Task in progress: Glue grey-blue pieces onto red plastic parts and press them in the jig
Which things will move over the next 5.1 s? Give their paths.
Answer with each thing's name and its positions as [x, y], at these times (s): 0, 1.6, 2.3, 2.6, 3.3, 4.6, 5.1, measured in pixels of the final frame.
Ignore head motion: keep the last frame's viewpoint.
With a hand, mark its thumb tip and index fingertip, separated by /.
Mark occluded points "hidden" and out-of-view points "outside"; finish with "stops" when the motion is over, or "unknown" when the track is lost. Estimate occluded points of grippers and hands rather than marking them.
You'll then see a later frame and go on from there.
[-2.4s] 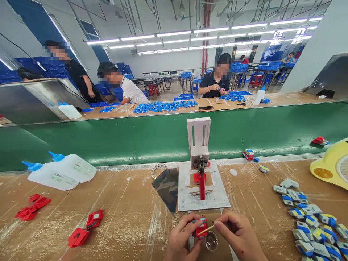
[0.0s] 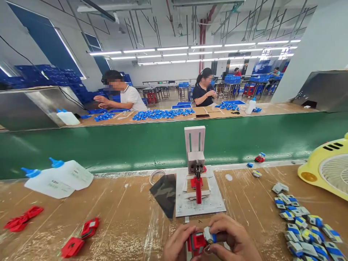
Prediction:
red plastic part: [197, 241] [202, 231] [178, 189] [194, 184] [196, 183] stops
red jig lever handle: [198, 191] [198, 191] [198, 193] [206, 176] [205, 201] [200, 191] [200, 191]
right hand: [211, 248]/[205, 234] [197, 229]/[198, 235] [191, 197]/[197, 193] [202, 168]/[217, 185] [196, 202]/[199, 204] [216, 237]/[213, 242] [214, 238]/[213, 248]

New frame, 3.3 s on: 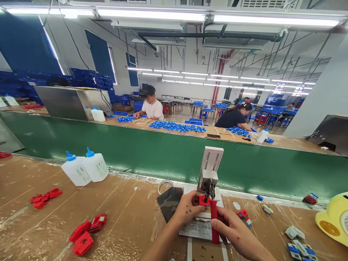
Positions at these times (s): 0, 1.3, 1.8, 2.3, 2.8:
red plastic part: hidden [172, 256] [173, 256] [194, 249] [199, 250]
thin wooden glue stick: hidden outside outside outside [207, 252]
red jig lever handle: [214, 221] [209, 210] stops
left hand: [202, 208]/[204, 203] outside/[178, 246] [171, 256]/[179, 244] [193, 255]/[197, 238] [197, 260]/[200, 241]
right hand: [206, 219]/[207, 224] outside outside [231, 254]/outside [217, 244]/[217, 260]

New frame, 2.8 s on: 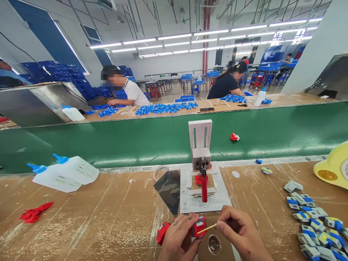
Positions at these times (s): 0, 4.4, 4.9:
red plastic part: [200, 227] [208, 223] [187, 179]
red jig lever handle: [204, 190] [204, 190] [218, 183]
left hand: [198, 237]/[200, 218] [201, 228]/[201, 212] [186, 188]/[187, 182]
right hand: [215, 220]/[218, 232] [207, 224]/[204, 215] [207, 182]/[220, 194]

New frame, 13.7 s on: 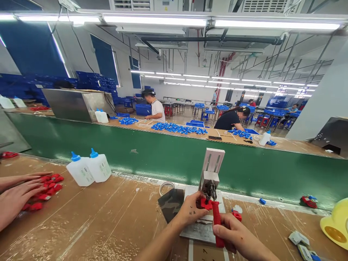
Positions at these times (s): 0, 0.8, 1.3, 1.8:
red plastic part: hidden [169, 244] [201, 254] outside
red jig lever handle: [217, 223] [209, 212] stops
left hand: [206, 212]/[207, 203] [163, 252]/[172, 246] [192, 257]/[193, 239] outside/[200, 260]
right hand: [209, 225]/[216, 232] [233, 234]/[229, 220] outside outside

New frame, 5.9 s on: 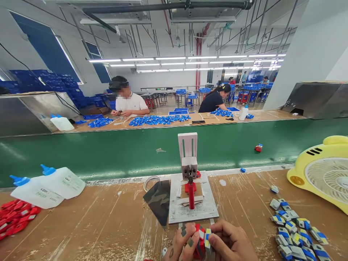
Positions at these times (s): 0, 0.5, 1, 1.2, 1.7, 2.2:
red plastic part: hidden [204, 240] [192, 232] [175, 195] [192, 188] [191, 188]
red jig lever handle: [191, 196] [191, 196] [191, 196] [192, 195] [200, 193] [201, 204]
grey-blue plastic piece: [208, 238] [206, 228] hidden hidden hidden hidden
right hand: [206, 235]/[204, 240] [205, 256]/[198, 218] [188, 226]/[192, 240] [188, 204]/[192, 202] [196, 190]/[208, 204] [192, 212]/[199, 213]

